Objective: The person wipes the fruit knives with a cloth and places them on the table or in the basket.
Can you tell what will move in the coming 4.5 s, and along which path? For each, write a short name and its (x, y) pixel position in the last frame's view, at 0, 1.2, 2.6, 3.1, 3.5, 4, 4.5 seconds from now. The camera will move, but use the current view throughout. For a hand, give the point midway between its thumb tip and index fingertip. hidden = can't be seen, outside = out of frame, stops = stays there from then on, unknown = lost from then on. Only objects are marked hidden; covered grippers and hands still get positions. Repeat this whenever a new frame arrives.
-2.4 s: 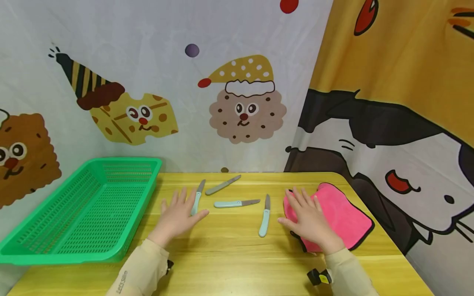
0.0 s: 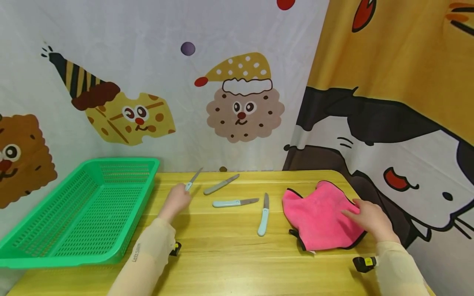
light blue fruit knife: (190, 183) (192, 194) (216, 189) (233, 201) (239, 210) (237, 212) (235, 214)
pink cloth: (324, 216) (322, 217) (297, 210) (270, 224) (259, 224) (256, 225) (263, 227)
left hand: (187, 195) (197, 189) (220, 192) (237, 204) (242, 217) (240, 220) (241, 216)
right hand: (352, 208) (352, 216) (316, 180) (267, 201) (249, 205) (246, 199) (255, 186)

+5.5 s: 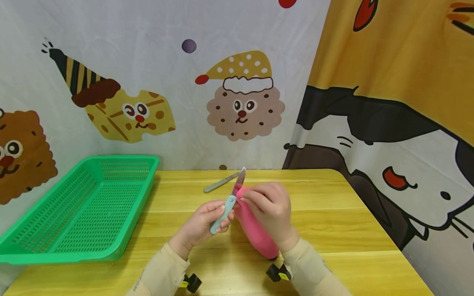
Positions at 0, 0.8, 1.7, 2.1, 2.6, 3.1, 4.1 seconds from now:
light blue fruit knife: (230, 202) (232, 209) (225, 198) (229, 200) (232, 205) (232, 208) (216, 174)
left hand: (234, 208) (235, 214) (229, 204) (231, 207) (234, 212) (235, 214) (207, 180)
right hand: (241, 196) (242, 189) (254, 187) (241, 194) (242, 188) (257, 178) (257, 186)

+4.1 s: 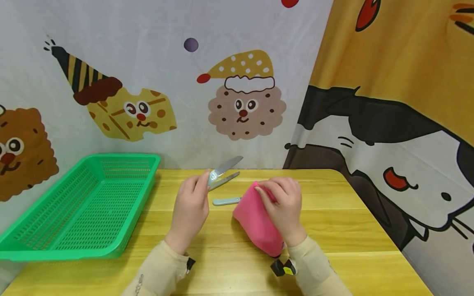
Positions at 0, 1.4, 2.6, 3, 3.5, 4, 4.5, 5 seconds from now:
light blue fruit knife: (217, 173) (234, 187) (234, 185) (234, 187) (231, 189) (221, 180) (232, 189) (232, 190)
pink cloth: (258, 220) (249, 218) (248, 221) (247, 221) (252, 215) (254, 218) (247, 222) (252, 218)
left hand: (209, 179) (229, 189) (229, 188) (230, 190) (224, 190) (214, 185) (227, 191) (226, 192)
right hand: (258, 186) (247, 179) (240, 185) (242, 181) (255, 173) (254, 180) (240, 184) (254, 176)

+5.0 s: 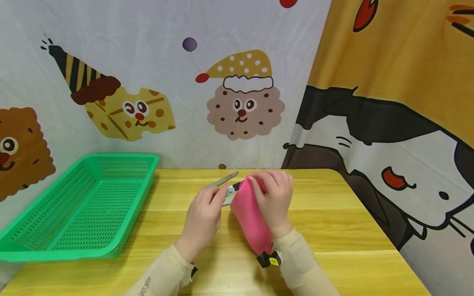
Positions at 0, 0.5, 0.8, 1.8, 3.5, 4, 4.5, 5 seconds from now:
light blue fruit knife: (231, 190) (218, 183) (197, 177) (120, 163) hidden hidden (117, 210) (117, 210)
pink cloth: (251, 217) (265, 200) (288, 195) (299, 204) (296, 209) (296, 208) (297, 208) (303, 204)
left hand: (224, 191) (210, 187) (189, 184) (113, 170) unknown
right hand: (252, 176) (282, 161) (315, 154) (332, 175) (324, 201) (325, 199) (333, 192) (345, 179)

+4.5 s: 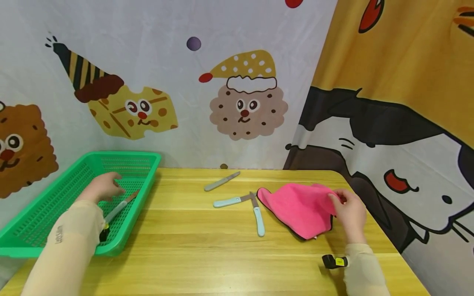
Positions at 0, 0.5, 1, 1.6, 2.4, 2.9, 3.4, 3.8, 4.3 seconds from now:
pink cloth: (299, 209) (305, 206) (310, 204) (308, 207) (308, 207) (306, 207) (306, 207) (302, 204) (298, 196)
light blue fruit knife: (233, 200) (233, 200) (233, 200) (233, 200) (238, 199) (235, 198) (230, 187) (231, 174) (227, 168)
left hand: (123, 185) (129, 155) (172, 156) (234, 185) (236, 201) (229, 203) (227, 194) (230, 181) (226, 173)
right hand: (335, 194) (348, 181) (355, 175) (348, 177) (343, 178) (340, 179) (336, 178) (340, 172) (328, 150)

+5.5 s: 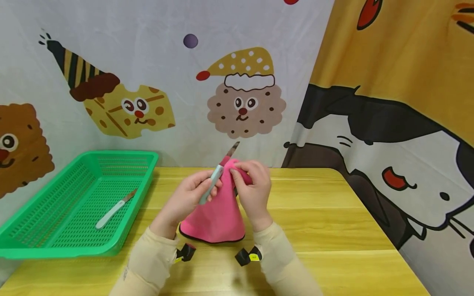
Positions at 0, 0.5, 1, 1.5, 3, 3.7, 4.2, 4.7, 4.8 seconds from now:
pink cloth: (218, 210) (218, 218) (220, 214) (220, 210) (224, 213) (217, 218) (218, 221) (221, 218) (222, 218)
light blue fruit knife: (218, 172) (214, 183) (214, 188) (210, 185) (209, 193) (212, 178) (214, 191) stops
left hand: (219, 182) (217, 192) (214, 200) (208, 195) (206, 202) (212, 182) (220, 190) (214, 200) (213, 201)
right hand: (233, 167) (222, 173) (236, 165) (239, 167) (240, 164) (228, 172) (225, 174) (234, 166) (236, 164)

